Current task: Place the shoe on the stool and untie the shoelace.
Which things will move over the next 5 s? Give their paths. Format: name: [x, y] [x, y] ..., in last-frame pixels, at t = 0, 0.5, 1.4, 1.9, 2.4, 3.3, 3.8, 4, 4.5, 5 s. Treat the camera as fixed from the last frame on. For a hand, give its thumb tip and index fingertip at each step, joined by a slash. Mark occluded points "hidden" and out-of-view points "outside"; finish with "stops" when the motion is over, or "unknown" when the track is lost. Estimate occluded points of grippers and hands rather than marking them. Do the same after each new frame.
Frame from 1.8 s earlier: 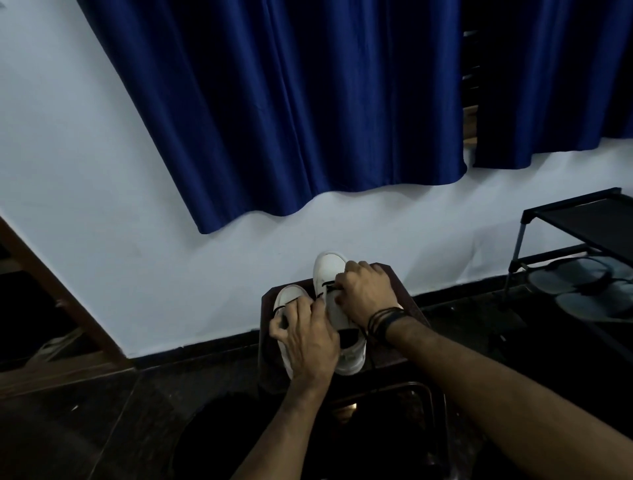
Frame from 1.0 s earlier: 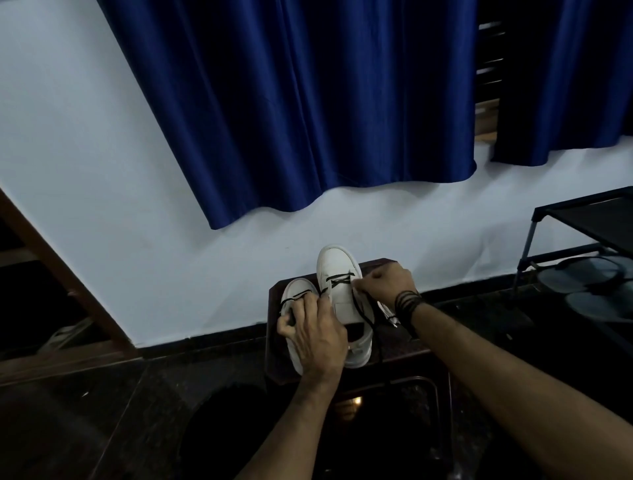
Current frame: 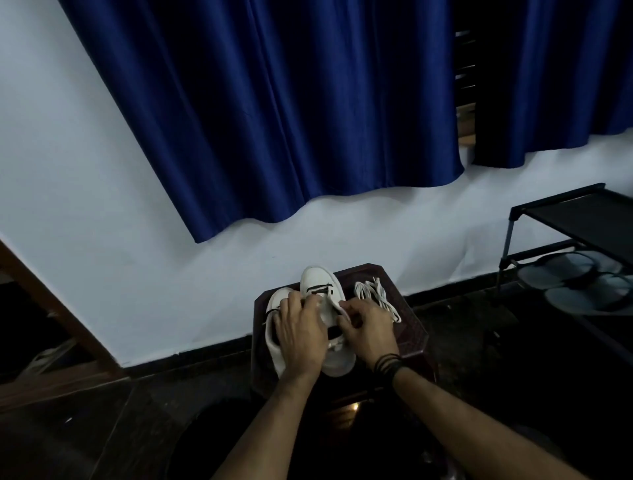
black shoelace: [323, 291] [334, 296] [331, 290] [333, 289] [333, 290] [340, 290] [340, 290] [340, 289] [341, 290] [334, 291]
left hand: [319, 307]/[317, 304] [327, 299]/[327, 306] [332, 307]/[332, 316] [334, 308]/[334, 315] [334, 307]/[332, 312] [335, 313]/[335, 318] stops
right hand: [339, 317]/[339, 309] [345, 315]/[342, 315] [351, 294]/[343, 293] [354, 288]/[351, 284] [342, 287]/[353, 304] [359, 283]/[355, 295] [346, 297]/[353, 307] [347, 288]/[351, 302] [374, 277]/[369, 276] [341, 294]/[354, 313]

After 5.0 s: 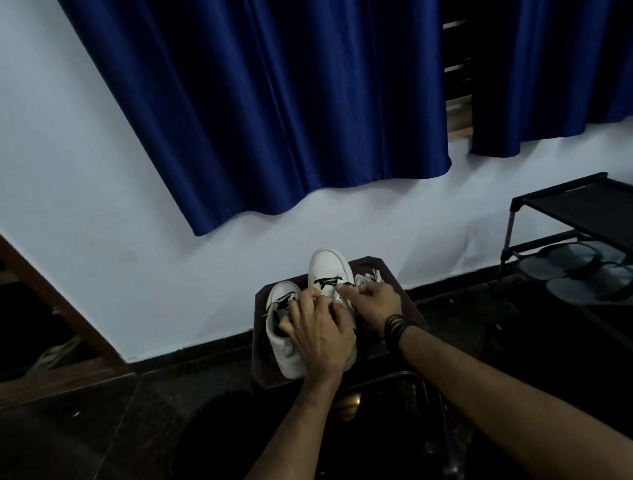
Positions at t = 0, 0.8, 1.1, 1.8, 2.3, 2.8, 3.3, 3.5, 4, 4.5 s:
white sneaker: [333, 310] [332, 309] [332, 310] [332, 309] [331, 310] [331, 309] [333, 312] [341, 328] [336, 332] [337, 332]
black shoelace: [333, 283] [332, 282] [330, 283] [330, 283] [372, 292] [328, 283] [332, 283] [340, 293] stops
left hand: [335, 303]/[332, 310] [333, 305]/[332, 312] [333, 305]/[331, 314] [334, 304]/[331, 312] [332, 305]/[331, 313] [333, 306]/[331, 313] [325, 312]/[326, 298] [326, 310]/[327, 298] [340, 297]/[337, 290] [334, 292]/[336, 293]
right hand: [340, 285]/[354, 304] [347, 291]/[345, 286] [348, 290]/[349, 289] [348, 291]/[350, 289] [430, 239]/[428, 237] [335, 286]/[346, 286] [349, 280]/[346, 283] [354, 289]/[357, 307] [347, 304]/[346, 299] [350, 300]/[345, 310]

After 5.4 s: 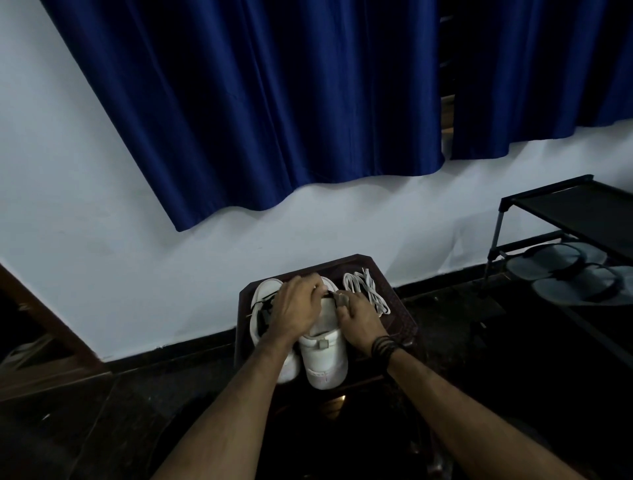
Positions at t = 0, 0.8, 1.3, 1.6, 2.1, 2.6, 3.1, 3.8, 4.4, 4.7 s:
left hand: [325, 283]/[319, 292] [314, 290]/[308, 265] [285, 286]/[293, 282] [331, 295]/[327, 292] [292, 291]/[294, 284] [329, 295]/[334, 285] [298, 295]/[295, 264] [294, 297]/[296, 284] [302, 290]/[293, 294] [299, 286]/[296, 294]
right hand: [339, 300]/[335, 310] [339, 307]/[336, 298] [341, 310]/[337, 300] [338, 310]/[335, 308] [338, 309]/[334, 302] [338, 308]/[335, 304] [338, 309]/[334, 305] [337, 309]/[332, 301] [342, 313]/[337, 282] [343, 313]/[334, 293]

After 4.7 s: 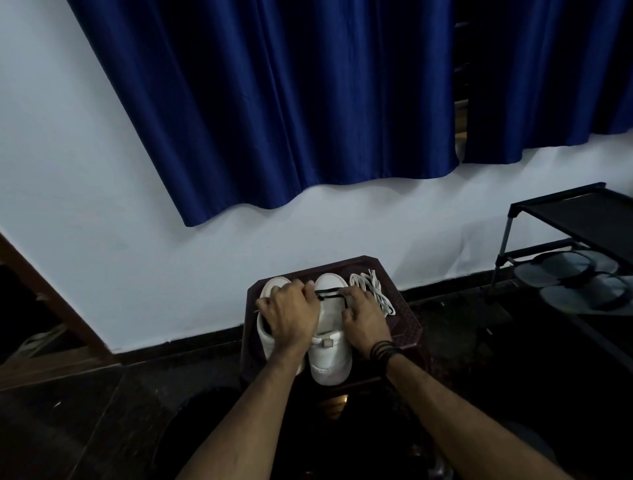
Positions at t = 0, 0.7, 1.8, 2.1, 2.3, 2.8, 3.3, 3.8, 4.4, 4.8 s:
black shoelace: [328, 293] [315, 285] [322, 291] [318, 291] [319, 286] [318, 286] [327, 276] [322, 286] [337, 273] [318, 288]
left hand: [307, 284]/[303, 292] [300, 259]/[298, 273] [308, 300]/[309, 308] [313, 302]/[313, 312] [315, 306]/[312, 305] [315, 307]/[310, 301] [312, 310]/[309, 302] stops
right hand: [349, 312]/[340, 292] [345, 310]/[338, 293] [335, 310]/[327, 290] [325, 292]/[325, 285] [338, 286]/[334, 283] [337, 278]/[337, 281] [345, 256]/[343, 263] [332, 292]/[326, 280] [366, 236]/[362, 238] [331, 288]/[336, 290]

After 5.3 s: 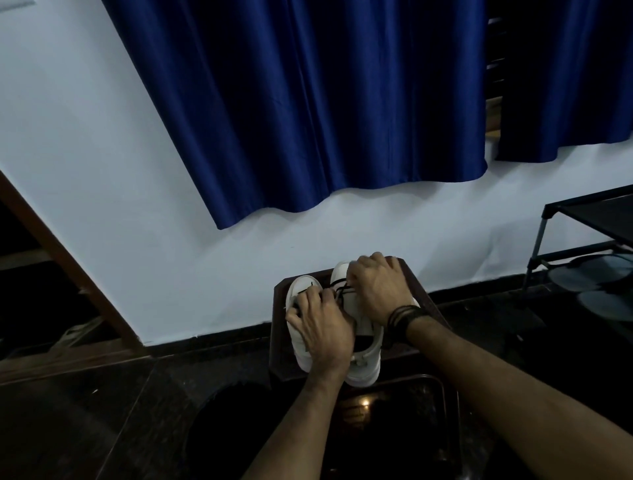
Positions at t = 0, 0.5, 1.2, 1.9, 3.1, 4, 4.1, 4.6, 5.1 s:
black shoelace: [342, 287] [353, 285] [365, 296] [366, 297] [353, 300] [361, 287] [360, 291] [354, 289] [349, 280]
left hand: [336, 316]/[335, 304] [338, 311]/[336, 302] [347, 318]/[356, 293] [345, 292]/[346, 285] [332, 288]/[333, 282] [355, 292]/[349, 275] [357, 288]/[349, 278] [329, 289]/[336, 279] [357, 286]/[351, 285]
right hand: [358, 282]/[353, 280] [360, 267]/[363, 270] [370, 307]/[369, 307] [362, 301]/[373, 298] [349, 292]/[363, 302] [348, 257]/[344, 260] [340, 268]/[338, 269] [361, 291]/[353, 290] [342, 258]/[339, 265]

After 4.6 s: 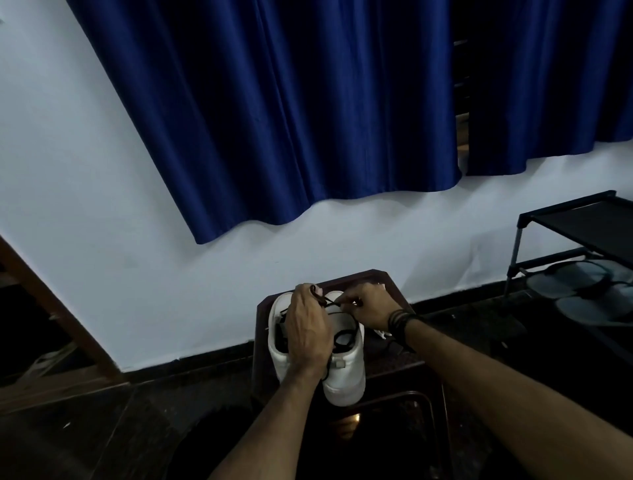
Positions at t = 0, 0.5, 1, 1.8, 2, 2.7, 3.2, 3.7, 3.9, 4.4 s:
black shoelace: [336, 306] [330, 297] [335, 307] [337, 308] [337, 309] [348, 305] [339, 314] [333, 313] [331, 309] [324, 257]
left hand: [311, 307]/[318, 297] [340, 303]/[333, 302] [319, 304]/[324, 294] [322, 306]/[324, 298] [320, 308]/[324, 300] [334, 315]/[336, 296] [315, 306]/[320, 309] [332, 312]/[330, 316] [318, 301]/[323, 304] [305, 199]/[311, 201]
right hand: [344, 308]/[336, 306] [322, 276]/[319, 283] [344, 305]/[341, 307] [348, 308]/[341, 302] [350, 308]/[341, 307] [366, 280]/[363, 277] [355, 295]/[340, 292] [348, 296]/[335, 294] [343, 282]/[333, 291] [319, 301]/[324, 295]

